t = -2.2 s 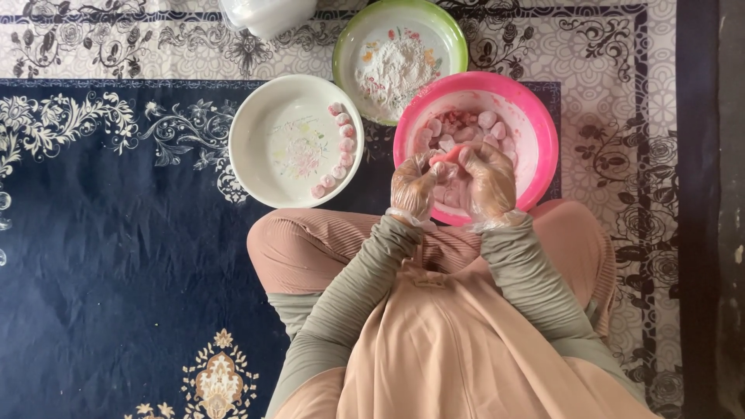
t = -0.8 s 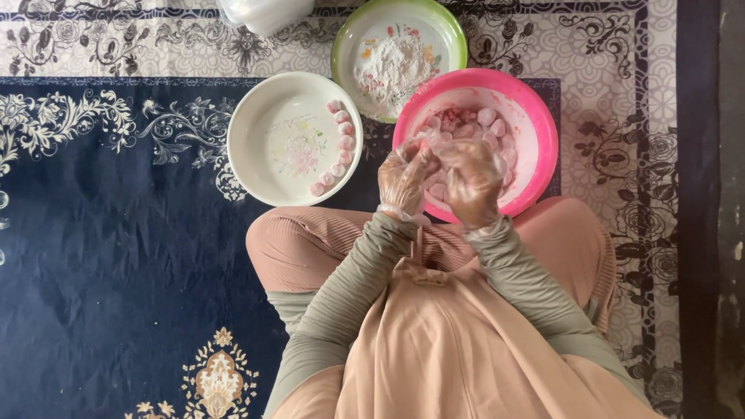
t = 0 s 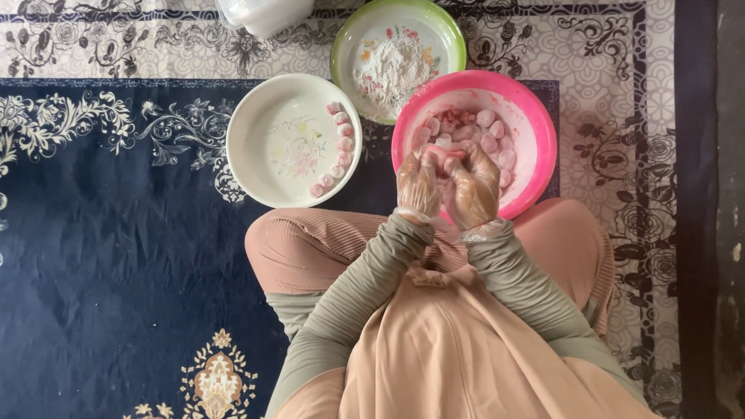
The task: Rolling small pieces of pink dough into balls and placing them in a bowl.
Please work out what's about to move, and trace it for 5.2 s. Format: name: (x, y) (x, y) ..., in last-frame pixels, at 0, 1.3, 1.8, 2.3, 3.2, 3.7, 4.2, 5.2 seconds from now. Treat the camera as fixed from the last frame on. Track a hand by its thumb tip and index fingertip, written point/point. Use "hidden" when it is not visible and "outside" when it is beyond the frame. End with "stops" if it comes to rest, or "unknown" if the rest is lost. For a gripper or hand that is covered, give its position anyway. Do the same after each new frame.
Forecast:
small piece of bright pink dough: (443, 155) (451, 154) (448, 155) (456, 162) (459, 149) (460, 165) (467, 167) (444, 149)
left hand: (440, 147)/(441, 143) (471, 168)/(453, 141) (453, 161)/(445, 153) (453, 171)/(452, 160) (457, 160)/(444, 164) (458, 175)/(453, 177) (467, 183)/(466, 172) (459, 160)/(446, 134)
right hand: (439, 154)/(446, 148) (466, 151)/(469, 147) (434, 159)/(438, 148) (462, 149)/(458, 164) (452, 155)/(457, 143) (465, 137)/(464, 154) (470, 137)/(474, 156) (471, 143)/(464, 131)

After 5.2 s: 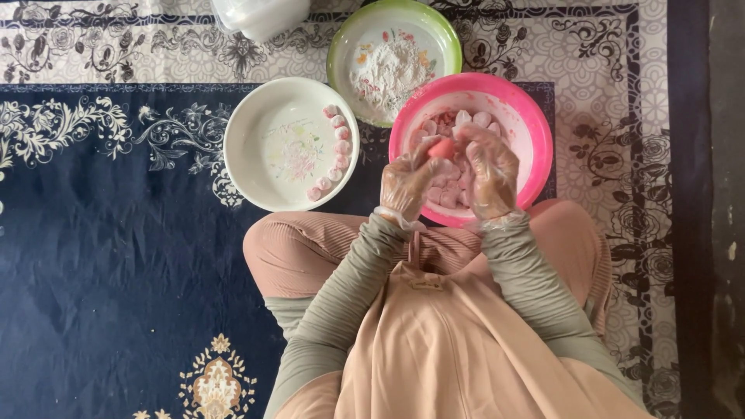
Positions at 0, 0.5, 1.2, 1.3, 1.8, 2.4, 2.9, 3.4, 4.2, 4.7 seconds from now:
small piece of bright pink dough: (441, 149) (450, 154) (442, 159) (443, 157) (450, 153) (436, 150) (442, 165) stops
left hand: (456, 160)/(443, 134) (463, 166)/(446, 138) (440, 156)/(444, 164) (438, 155)/(440, 166) (447, 162)/(439, 143) (443, 157)/(430, 136) (451, 171)/(445, 152) (440, 160)/(441, 154) (442, 159)/(443, 154) (438, 157)/(443, 161)
right hand: (467, 143)/(461, 131) (442, 160)/(452, 154) (450, 154)/(448, 148) (447, 157)/(439, 157) (446, 153)/(452, 143) (435, 165)/(444, 144) (445, 165)/(456, 160) (439, 156)/(442, 151) (455, 149)/(453, 153) (448, 164)/(443, 151)

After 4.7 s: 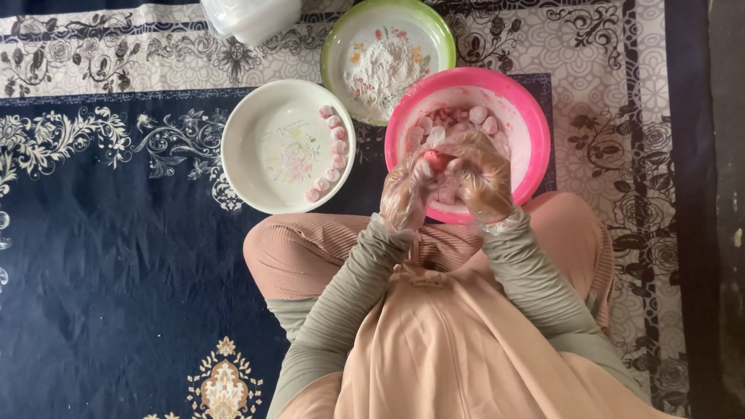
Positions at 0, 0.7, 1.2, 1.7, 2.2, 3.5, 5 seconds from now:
left hand: (431, 155)/(437, 159) (443, 162)/(442, 171) (448, 170)/(438, 148) (443, 169)/(435, 145) (443, 168)/(434, 146) (456, 185)/(445, 155) (427, 164)/(431, 156)
right hand: (442, 162)/(437, 149) (432, 157)/(442, 160) (446, 158)/(446, 147) (453, 147)/(453, 149) (434, 164)/(444, 143) (441, 152)/(439, 165) (424, 169)/(430, 168)

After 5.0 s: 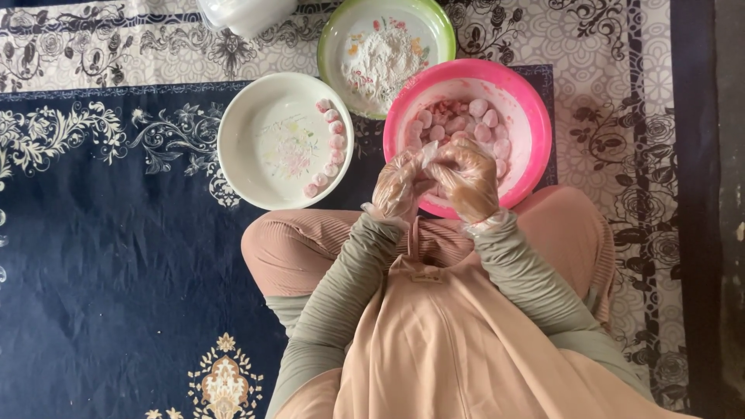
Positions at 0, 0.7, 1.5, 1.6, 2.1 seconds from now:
left hand: (427, 160)/(431, 152) (443, 164)/(428, 142) (426, 155)/(426, 154) (431, 157)/(427, 151) (428, 152)/(427, 151)
right hand: (424, 166)/(430, 164) (419, 169)/(433, 140) stops

